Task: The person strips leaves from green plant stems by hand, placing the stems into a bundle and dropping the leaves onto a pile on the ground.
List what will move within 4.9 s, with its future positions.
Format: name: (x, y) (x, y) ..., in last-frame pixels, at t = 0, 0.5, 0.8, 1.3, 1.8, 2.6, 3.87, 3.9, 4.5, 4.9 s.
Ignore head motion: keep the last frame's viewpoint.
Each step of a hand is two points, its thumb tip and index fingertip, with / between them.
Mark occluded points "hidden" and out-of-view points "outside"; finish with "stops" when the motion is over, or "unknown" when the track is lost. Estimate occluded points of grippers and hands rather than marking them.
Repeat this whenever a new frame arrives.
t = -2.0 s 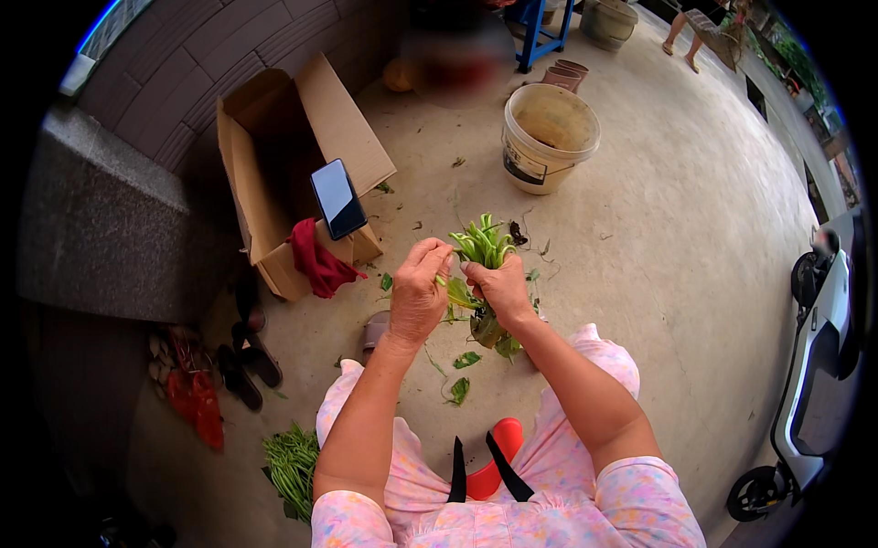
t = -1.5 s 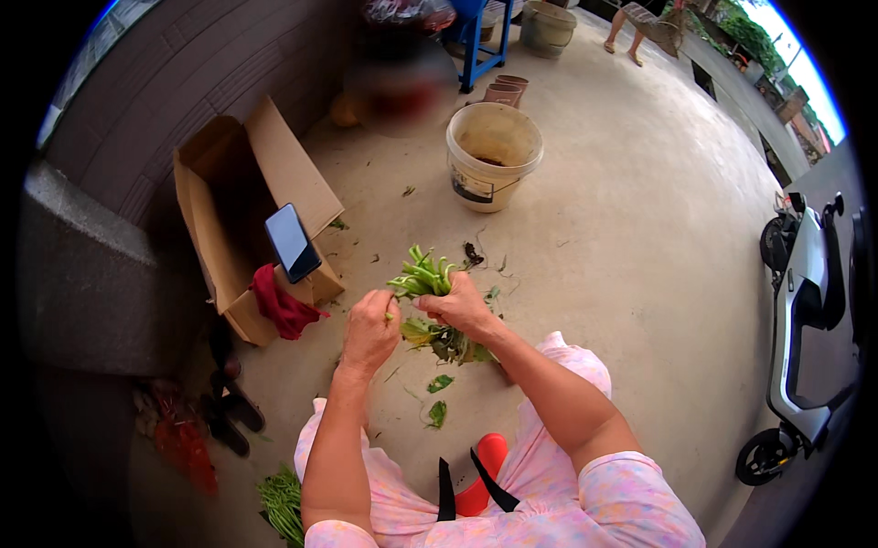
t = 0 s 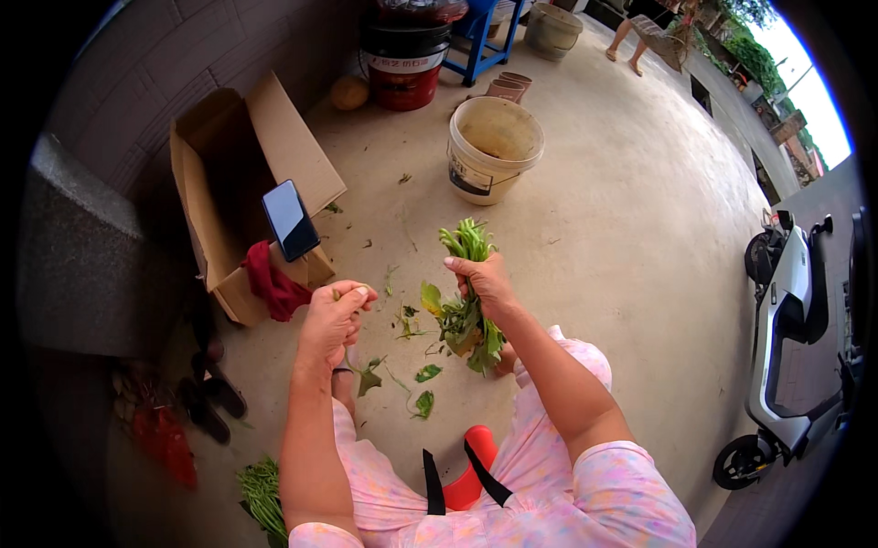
bunch of leafy green stems: (473, 290) (460, 295) (452, 298) (436, 295) (438, 299) (375, 297) outside outside (277, 529) (258, 520)
single green stem with leaf: (351, 342) (350, 297) (370, 307) (398, 282) hidden hidden hidden hidden hidden hidden
left hand: (367, 287)/(373, 296) (350, 251)/(356, 250) (377, 267)/(379, 264) (402, 257)/(410, 263) (429, 248)/(442, 255) (423, 288)/(405, 262) outside outside (291, 519)/(279, 525) (334, 498)/(328, 497)
right hand: (449, 260)/(462, 267) (445, 264)/(453, 267) (434, 274)/(437, 275) (420, 274)/(418, 268) (449, 255)/(440, 252) (401, 262)/(391, 235) (248, 482)/(247, 470) (245, 479)/(245, 468) (217, 470)/(218, 463) (219, 465)/(220, 458)

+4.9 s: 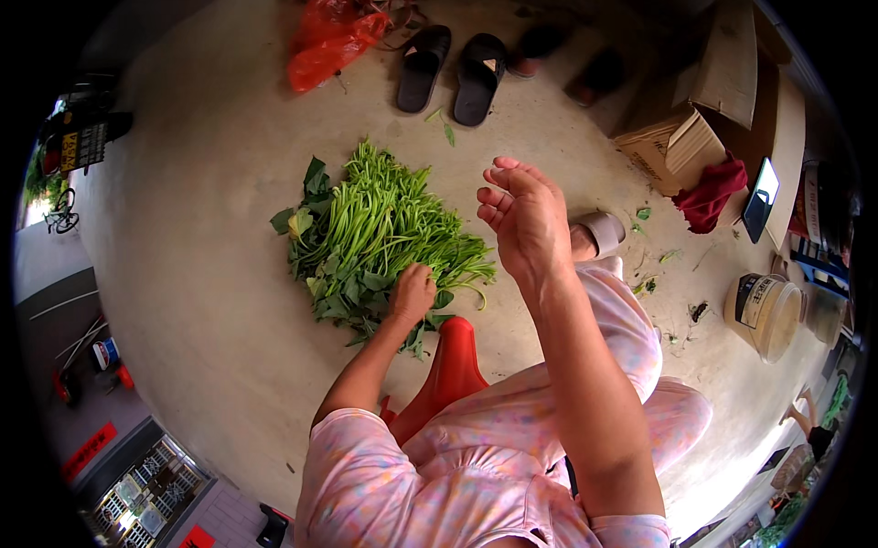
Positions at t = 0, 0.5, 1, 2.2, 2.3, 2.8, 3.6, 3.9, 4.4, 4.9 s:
left hand: (427, 283)/(422, 274) (421, 283)/(418, 275) (409, 279)/(409, 275) (402, 279)/(397, 265) (402, 277)/(398, 262) (404, 271)/(388, 257) (402, 276)/(394, 265) (406, 295)/(400, 282) (418, 281)/(399, 264) (414, 299)/(405, 293)
right hand: (497, 171)/(497, 163) (495, 176)/(495, 168) (480, 175)/(481, 169) (473, 176)/(469, 170) unknown

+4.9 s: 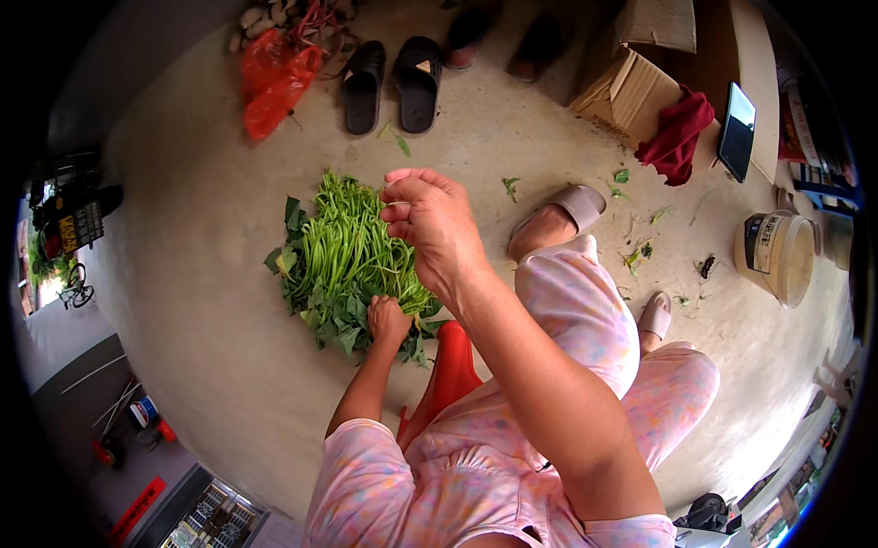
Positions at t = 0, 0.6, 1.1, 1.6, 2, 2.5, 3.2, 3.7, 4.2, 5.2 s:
bunch of leafy green stems: (390, 304) (361, 323) (330, 315) (299, 360) (288, 419) (795, 462) (734, 315) (731, 296) (721, 294) (720, 288)
left hand: (404, 311)/(396, 306) (371, 326)/(361, 314) (336, 314)/(329, 306) (302, 365)/(296, 347) (293, 425)/(280, 389) unknown
right hand: (392, 187)/(390, 179) (394, 181)/(394, 174) (408, 170)/(408, 164) (374, 252)/(363, 215) (375, 310)/(364, 303) (789, 316)/(772, 297) (750, 307)/(734, 305) (756, 307)/(746, 307) (773, 313)/(754, 309) (759, 299)/(754, 294)

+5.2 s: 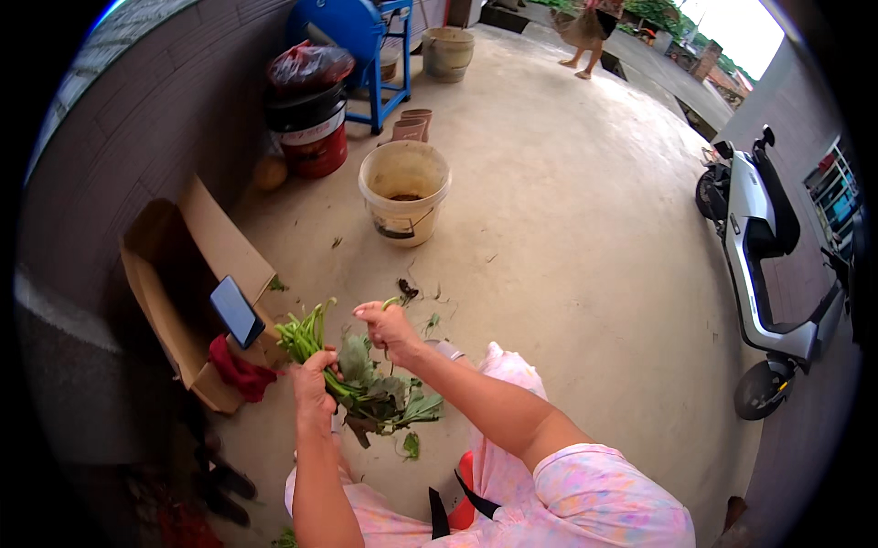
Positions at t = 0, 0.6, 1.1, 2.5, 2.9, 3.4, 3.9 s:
bunch of leafy green stems: (335, 373) (353, 365) (329, 363) (347, 372) (355, 369) (362, 369) (357, 364)
small bunch of thin green stems: (390, 329) (382, 334) (394, 312) (392, 327) (377, 342) (380, 343) (379, 335)
left hand: (333, 354)/(332, 348) (354, 350)/(356, 340) (328, 348)/(329, 342) (348, 350)/(346, 348) (366, 351)/(361, 342) (368, 356)/(367, 339) (347, 352)/(354, 337)
right hand: (363, 310)/(360, 315) (356, 316)/(354, 314) (388, 284)/(384, 284) (364, 310)/(363, 315) (349, 339)/(353, 340) (361, 346)/(362, 345) (360, 337)/(363, 336)

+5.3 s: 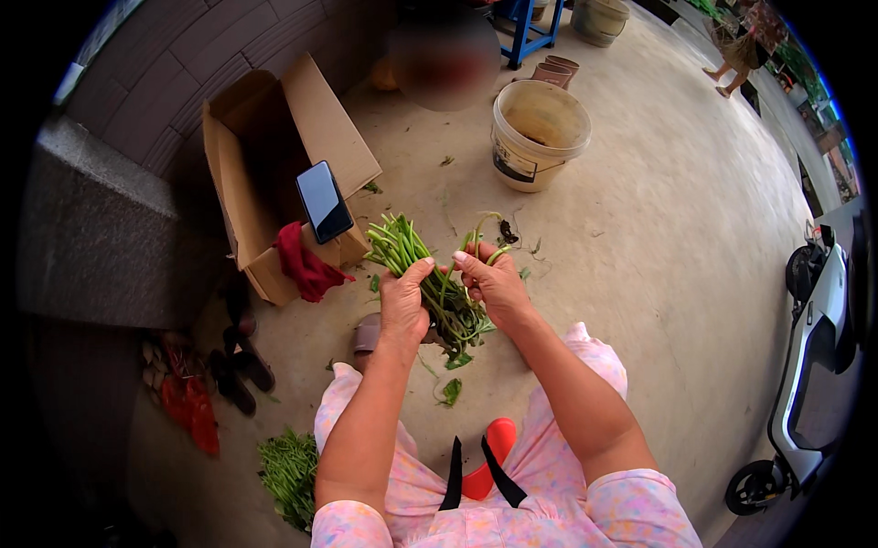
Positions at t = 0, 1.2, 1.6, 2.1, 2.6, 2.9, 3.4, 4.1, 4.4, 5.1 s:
bunch of leafy green stems: (423, 279) (426, 287) (434, 283) (429, 286) (392, 283) (396, 284) (410, 289) (421, 295) (424, 292) (441, 297)
small bunch of thin green stems: (475, 271) (463, 284) (473, 279) (474, 280) (512, 263) (518, 264) (510, 259) (502, 273) (495, 273) (480, 279)
left hand: (430, 261)/(426, 254) (423, 258)/(426, 255) (442, 271)/(444, 253) (443, 271)/(440, 259) (394, 264)/(389, 248) (390, 266)/(388, 250) (409, 271)/(406, 256) (420, 275)/(422, 264) (425, 278)/(430, 266) (442, 286)/(449, 271)
right hand: (460, 254)/(460, 260) (442, 274)/(439, 274) (461, 262)/(454, 264) (465, 254)/(460, 263) (516, 224)/(512, 232) (525, 219)/(513, 224) (500, 229)/(484, 232) (486, 242)/(479, 248) (474, 249)/(467, 256) (449, 262)/(451, 269)

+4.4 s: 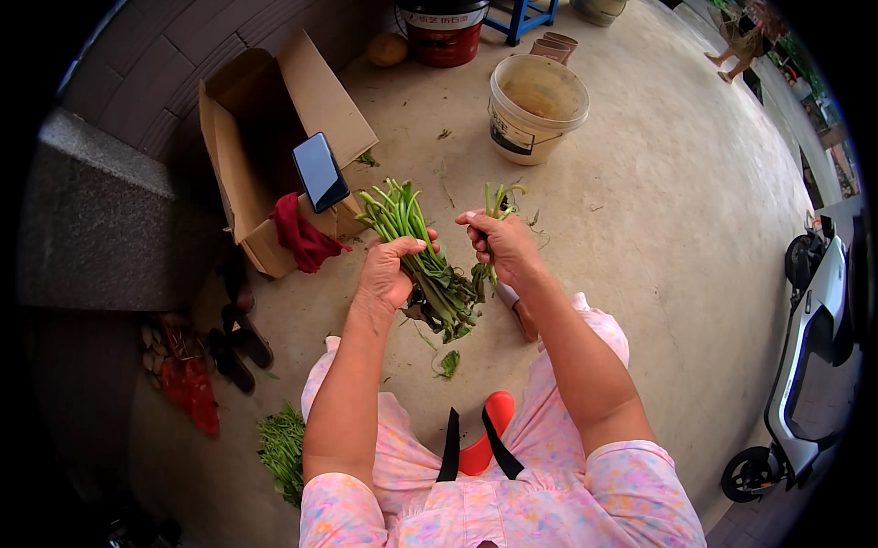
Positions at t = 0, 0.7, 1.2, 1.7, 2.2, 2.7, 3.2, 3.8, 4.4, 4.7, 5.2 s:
bunch of leafy green stems: (420, 258) (437, 262) (440, 264) (423, 259) (390, 254) (401, 255) (410, 258) (432, 264) (428, 264) (420, 262) (401, 262)
small bunch of thin green stems: (491, 238) (476, 244) (476, 244) (485, 232) (510, 222) (503, 225) (490, 233) (470, 241) (467, 241) (463, 242) (490, 223)
left hand: (420, 243)/(426, 231) (438, 251)/(445, 236) (441, 254)/(448, 239) (422, 236)/(424, 230) (383, 231)/(381, 221) (398, 233)/(398, 227) (409, 235)/(409, 228) (436, 243)/(438, 234) (429, 239)/(431, 230) (426, 234)/(421, 230) (405, 236)/(399, 232)
right hand: (470, 215)/(464, 221) (445, 226)/(447, 234) (449, 229)/(451, 234) (465, 216)/(469, 218) (503, 193)/(507, 193) (501, 191)/(503, 195) (480, 206)/(475, 211) (439, 230)/(442, 231) (446, 223)/(445, 222) (444, 225)/(442, 224) (490, 197)/(485, 197)

